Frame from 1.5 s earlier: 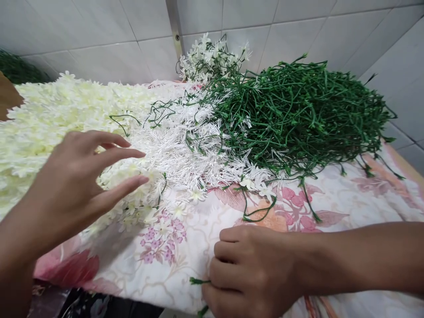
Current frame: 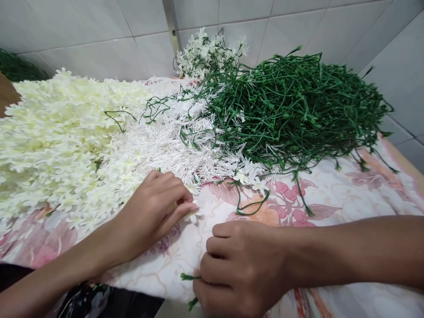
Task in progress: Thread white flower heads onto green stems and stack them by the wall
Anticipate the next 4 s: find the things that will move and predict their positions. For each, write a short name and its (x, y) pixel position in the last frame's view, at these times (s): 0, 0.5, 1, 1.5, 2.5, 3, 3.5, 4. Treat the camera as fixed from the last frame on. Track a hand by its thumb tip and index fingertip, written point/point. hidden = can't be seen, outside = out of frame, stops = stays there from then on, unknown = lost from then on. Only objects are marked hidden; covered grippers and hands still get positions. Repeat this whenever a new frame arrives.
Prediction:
left hand: (195, 202)/(186, 209) (193, 214)/(200, 202) (188, 204)/(200, 200) (187, 206)/(191, 209) (161, 207)/(163, 197) (125, 189)/(131, 178) (128, 187)/(132, 179) (119, 189)/(117, 195)

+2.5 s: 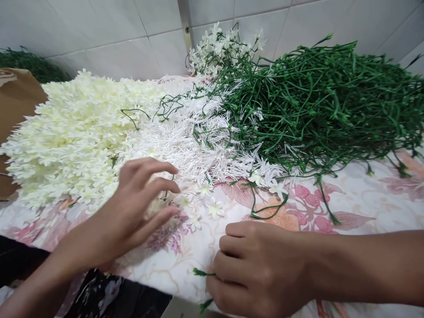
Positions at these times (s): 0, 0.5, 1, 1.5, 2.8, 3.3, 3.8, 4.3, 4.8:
green plastic stem: (205, 274) (205, 272) (205, 272) (205, 272) (206, 273) (205, 275) (205, 276) (220, 279) (202, 289)
white flower head: hidden hidden hidden (136, 181) (158, 215) (152, 215) (154, 212) (184, 208) (184, 208)
left hand: (174, 206)/(176, 195) (139, 185)/(145, 175) (141, 184)/(145, 176) (134, 185)/(132, 191) (155, 214)/(157, 221) (143, 221)/(154, 215) (161, 212)/(166, 208) (190, 188)/(184, 191) (190, 185)/(196, 190)
right hand: (214, 285)/(214, 282) (214, 285)/(212, 282) (213, 288)/(214, 284) (214, 285)/(214, 283) (215, 284)/(216, 284) (212, 289)/(215, 284) (212, 294)/(212, 284) (225, 286)/(209, 286) (219, 292)/(204, 282)

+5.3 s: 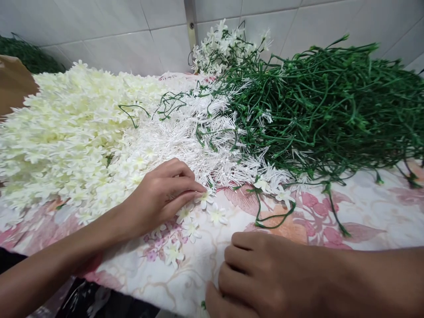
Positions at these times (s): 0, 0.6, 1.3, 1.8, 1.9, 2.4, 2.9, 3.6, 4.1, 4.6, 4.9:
green plastic stem: (203, 305) (205, 305) (205, 304) (206, 312) (207, 314) (216, 250) (233, 219) (226, 226) (225, 227) (224, 224) (231, 221)
white plastic stamen: hidden hidden hidden hidden hidden hidden hidden hidden hidden (198, 205) (182, 179)
left hand: (199, 191)/(206, 192) (200, 192)/(204, 195) (201, 191)/(203, 196) (204, 189)/(205, 197) (203, 191)/(202, 200) (195, 190)/(190, 204) (195, 192)/(197, 198) (197, 198)/(198, 206) (202, 206)/(191, 219) (197, 202)/(191, 215) (178, 178)/(179, 190)
right hand: (223, 299)/(211, 298) (223, 299)/(213, 292) (222, 304)/(210, 295) (217, 301)/(214, 296) (218, 302)/(215, 296) (226, 251)/(215, 258) (238, 217)/(234, 235) (230, 222)/(227, 242) (228, 226)/(225, 242) (226, 222)/(230, 246) (234, 222)/(230, 243)

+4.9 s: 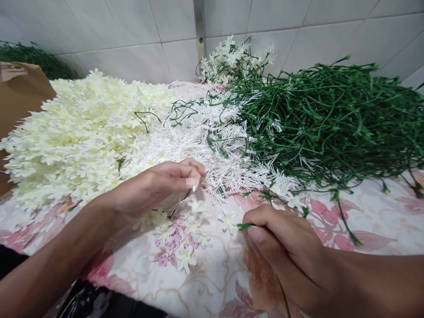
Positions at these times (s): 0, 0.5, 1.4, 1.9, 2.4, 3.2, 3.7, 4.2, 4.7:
green plastic stem: (248, 226) (244, 228) (249, 225) (247, 209) (249, 213) (250, 217) (251, 215) (252, 211) (251, 209)
white flower head: (228, 223) (228, 223) (228, 221) (226, 212) (223, 219) (231, 217) (228, 213) stops
white plastic stamen: (197, 184) hidden hidden hidden (224, 201) (228, 205) (226, 205) (224, 205) hidden
left hand: (193, 182)/(194, 194) (185, 196)/(186, 201) (193, 203)/(187, 209) (198, 188)/(196, 192) (226, 201)/(222, 193) (228, 209)/(224, 203) (212, 209)/(226, 208) (213, 212)/(225, 200) (219, 204)/(222, 212)
right hand: (251, 227)/(247, 247) (241, 230)/(246, 243) (242, 224)/(234, 223) (239, 211)/(224, 213) (238, 215)/(223, 223) (244, 214)/(238, 217) (240, 212)/(232, 217) (238, 211)/(233, 221) (230, 210)/(226, 219)

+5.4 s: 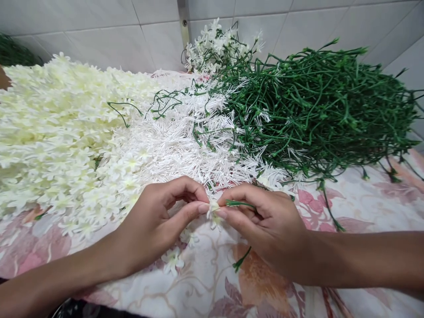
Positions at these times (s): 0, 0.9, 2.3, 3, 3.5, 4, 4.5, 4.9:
green plastic stem: (241, 203) (236, 216) (236, 215) (236, 216) (241, 208) (235, 212) (234, 214) (234, 216)
left hand: (207, 203)/(208, 210) (206, 209)/(213, 215) (211, 211)/(214, 212) (210, 211)/(213, 203) (204, 206)/(211, 209) (199, 206)/(208, 211) (201, 208)/(211, 216) (207, 213)/(213, 210)
right hand: (219, 205)/(216, 208) (223, 218)/(217, 223) (227, 218)/(217, 226) (229, 213)/(218, 219) (230, 207)/(221, 212) (226, 211)/(218, 217) (226, 211)/(219, 225) (224, 214)/(216, 222)

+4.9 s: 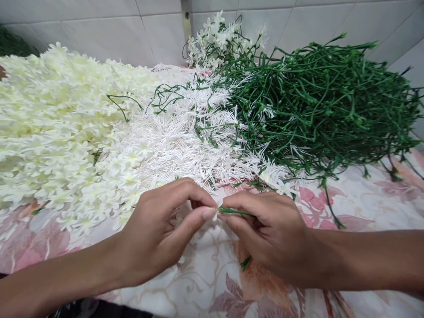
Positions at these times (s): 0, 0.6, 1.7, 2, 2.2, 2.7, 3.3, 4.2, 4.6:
green plastic stem: (237, 212) (241, 210) (243, 196) (243, 195) (242, 195) (241, 197) (241, 200) (243, 208) (242, 210)
white flower head: (217, 213) (215, 209) (220, 204) (220, 205) (218, 205) (219, 204) (218, 208) (215, 211) (215, 212)
left hand: (209, 209)/(215, 206) (210, 202)/(210, 208) (202, 207)/(213, 199) (204, 211)/(214, 201) (207, 212)/(212, 202) (209, 212)/(213, 207) (203, 205)/(211, 209) (199, 202)/(207, 210) (200, 205)/(207, 213)
right hand: (226, 210)/(218, 218) (226, 208)/(219, 212) (224, 201)/(224, 211) (225, 201)/(228, 212) (224, 203)/(227, 212) (223, 202)/(226, 212) (222, 205)/(221, 215) (231, 205)/(220, 207) (231, 206)/(218, 211)

